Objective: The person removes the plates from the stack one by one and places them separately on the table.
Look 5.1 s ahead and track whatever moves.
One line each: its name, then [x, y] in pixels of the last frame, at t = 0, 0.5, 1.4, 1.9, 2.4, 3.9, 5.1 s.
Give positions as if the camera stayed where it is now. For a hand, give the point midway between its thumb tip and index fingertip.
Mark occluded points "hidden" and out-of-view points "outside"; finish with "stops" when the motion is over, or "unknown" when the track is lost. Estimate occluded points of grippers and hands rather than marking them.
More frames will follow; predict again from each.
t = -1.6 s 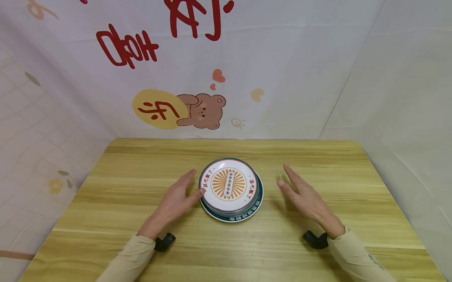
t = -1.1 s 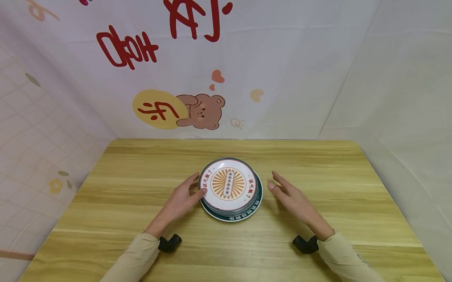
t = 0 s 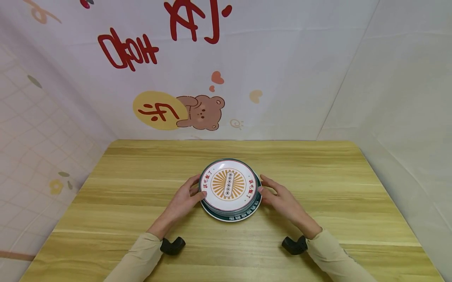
white plate with orange sunburst: [229, 184] [230, 185] [234, 186] [235, 185] [239, 181] [266, 182] [296, 180]
right hand: [261, 183] [260, 186] [261, 188] [262, 188] [268, 185] [298, 180] [330, 180]

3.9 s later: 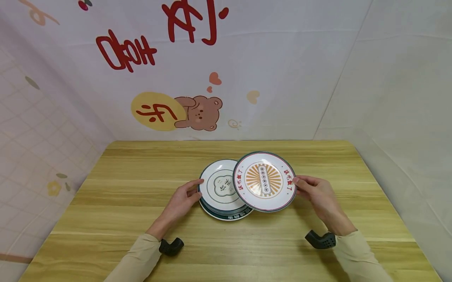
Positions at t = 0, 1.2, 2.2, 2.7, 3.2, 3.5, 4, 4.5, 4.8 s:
white plate with orange sunburst: [264, 181] [293, 178] [311, 176] [317, 176] [318, 177] [317, 178] [316, 178] stops
right hand: [296, 179] [327, 178] [343, 176] [348, 175] [348, 177] [347, 177] [345, 177] stops

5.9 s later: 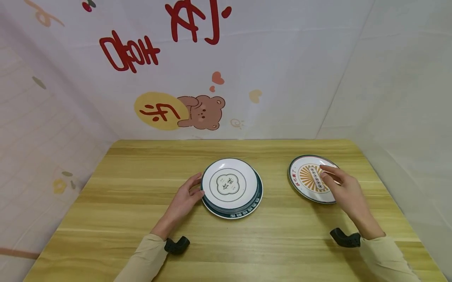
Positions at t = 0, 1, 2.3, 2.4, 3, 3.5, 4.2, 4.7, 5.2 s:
right hand: [323, 171] [269, 181] [261, 180] [260, 180] [260, 184] [260, 183] [261, 183] [262, 183] [266, 182]

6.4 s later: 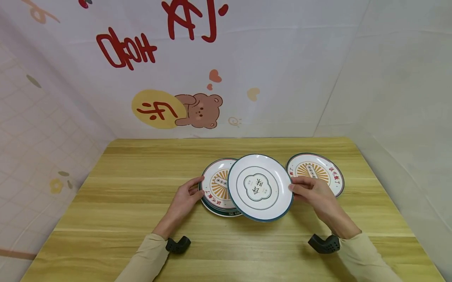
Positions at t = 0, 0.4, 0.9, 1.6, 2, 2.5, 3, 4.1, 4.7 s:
blue-rimmed white plate with flower emblem: [259, 187] [267, 190] [278, 196] [291, 209] [299, 217] [306, 224] [313, 228] [329, 237] [332, 240]
right hand: [291, 184] [299, 186] [311, 191] [323, 200] [329, 206] [336, 211] [344, 213] [357, 220] [359, 223]

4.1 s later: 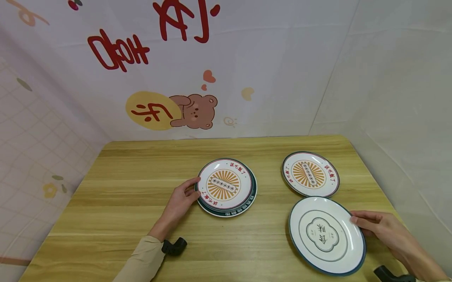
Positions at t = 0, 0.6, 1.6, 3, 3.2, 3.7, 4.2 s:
right hand: [353, 218] [355, 220] [356, 218] [294, 175] [281, 174] [261, 175] [254, 179]

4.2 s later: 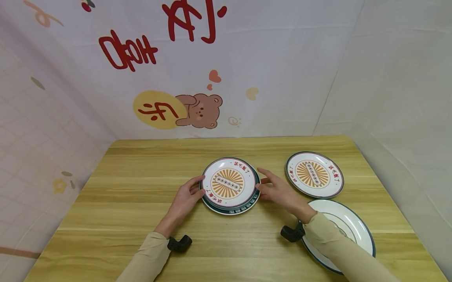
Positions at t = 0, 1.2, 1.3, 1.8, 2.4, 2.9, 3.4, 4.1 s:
white plate with orange sunburst: [229, 183] [227, 183] [226, 183] [224, 184] [225, 185] [224, 185] [220, 184] [219, 184]
left hand: [204, 184] [202, 184] [202, 184] [200, 184] [200, 185] [200, 185] [196, 184] [193, 186]

